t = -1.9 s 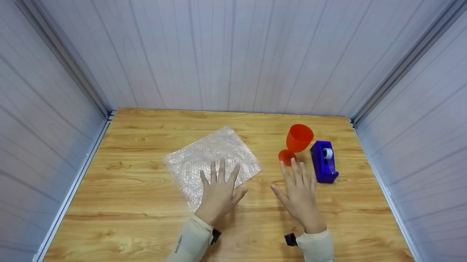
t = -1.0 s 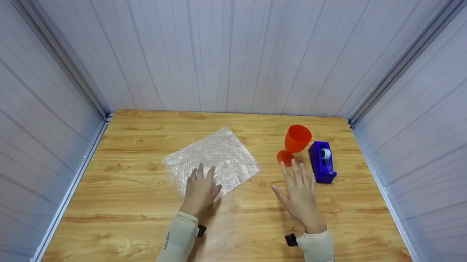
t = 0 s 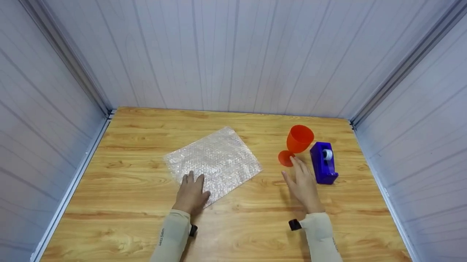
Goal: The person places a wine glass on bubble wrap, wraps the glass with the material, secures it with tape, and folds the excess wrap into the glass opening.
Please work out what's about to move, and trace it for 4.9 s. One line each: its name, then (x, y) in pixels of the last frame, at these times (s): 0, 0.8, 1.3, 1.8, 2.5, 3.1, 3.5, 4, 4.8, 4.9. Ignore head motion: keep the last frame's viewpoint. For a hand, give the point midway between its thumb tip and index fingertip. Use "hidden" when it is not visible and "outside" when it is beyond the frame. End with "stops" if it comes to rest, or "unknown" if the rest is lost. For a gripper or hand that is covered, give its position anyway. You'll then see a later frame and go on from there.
orange plastic wine glass: (296, 145) (296, 144) (296, 145) (293, 139) (297, 145) (283, 139) (283, 140) (283, 140) (279, 140) (277, 141)
clear bubble wrap sheet: (213, 165) (214, 165) (214, 165) (215, 165) (224, 167) (225, 166) (232, 166) (238, 167) stops
left hand: (203, 182) (203, 182) (203, 182) (203, 182) (207, 182) (207, 182) (214, 182) stops
right hand: (284, 163) (288, 154) (286, 152) (284, 146) (288, 154) (276, 149) (276, 151) (276, 151) (270, 154) (268, 154)

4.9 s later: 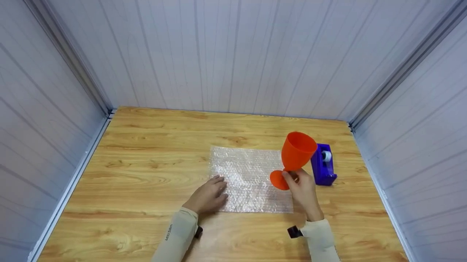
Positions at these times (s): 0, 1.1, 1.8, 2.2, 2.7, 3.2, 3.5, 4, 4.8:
orange plastic wine glass: (294, 160) (242, 159) (223, 164) stops
left hand: (224, 188) (208, 180) (207, 180) (205, 177) (208, 169) (210, 165) (212, 160) (214, 158) (219, 160)
right hand: (282, 172) (237, 176) (218, 178) (216, 180) (215, 180) (213, 181) (213, 181) (216, 178) (223, 162)

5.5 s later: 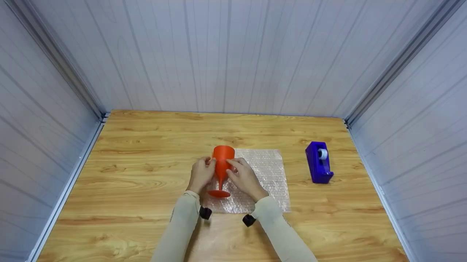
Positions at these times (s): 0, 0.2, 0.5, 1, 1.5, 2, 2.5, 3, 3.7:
orange plastic wine glass: (223, 168) (223, 168) (225, 169) (228, 169) (229, 169) (232, 169) (232, 170) (235, 169) (237, 169)
left hand: (211, 157) (211, 158) (212, 158) (216, 159) (219, 159) (222, 158) (223, 158) (226, 158) (229, 157)
right hand: (225, 163) (226, 164) (228, 163) (231, 162) (235, 162) (237, 162) (237, 163) (240, 166) (242, 165)

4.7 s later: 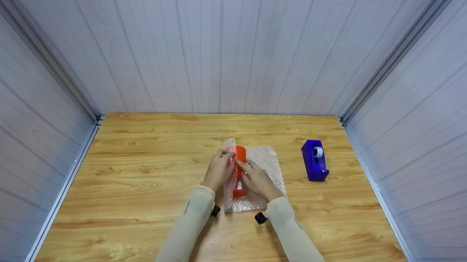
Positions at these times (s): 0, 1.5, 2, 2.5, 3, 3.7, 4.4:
right hand: (236, 164) (241, 164) (241, 162) (244, 162) (245, 164) (248, 164) (249, 164)

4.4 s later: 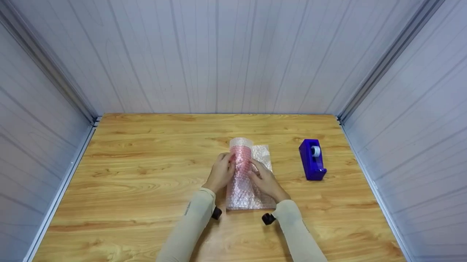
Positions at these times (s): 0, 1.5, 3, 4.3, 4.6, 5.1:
left hand: (232, 155) (238, 156) (248, 158) stops
right hand: (246, 164) (248, 165) (250, 166) (256, 163) stops

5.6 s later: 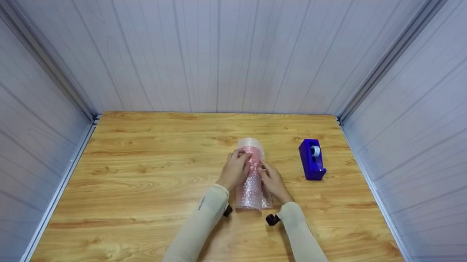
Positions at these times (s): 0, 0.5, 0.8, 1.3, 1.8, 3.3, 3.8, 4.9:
left hand: (248, 157) (250, 157) (248, 158) (249, 159) (252, 159) (241, 160) (237, 161) (232, 163)
right hand: (257, 162) (258, 163) (258, 162) (254, 165) (256, 165) (254, 164) (252, 165) (247, 165)

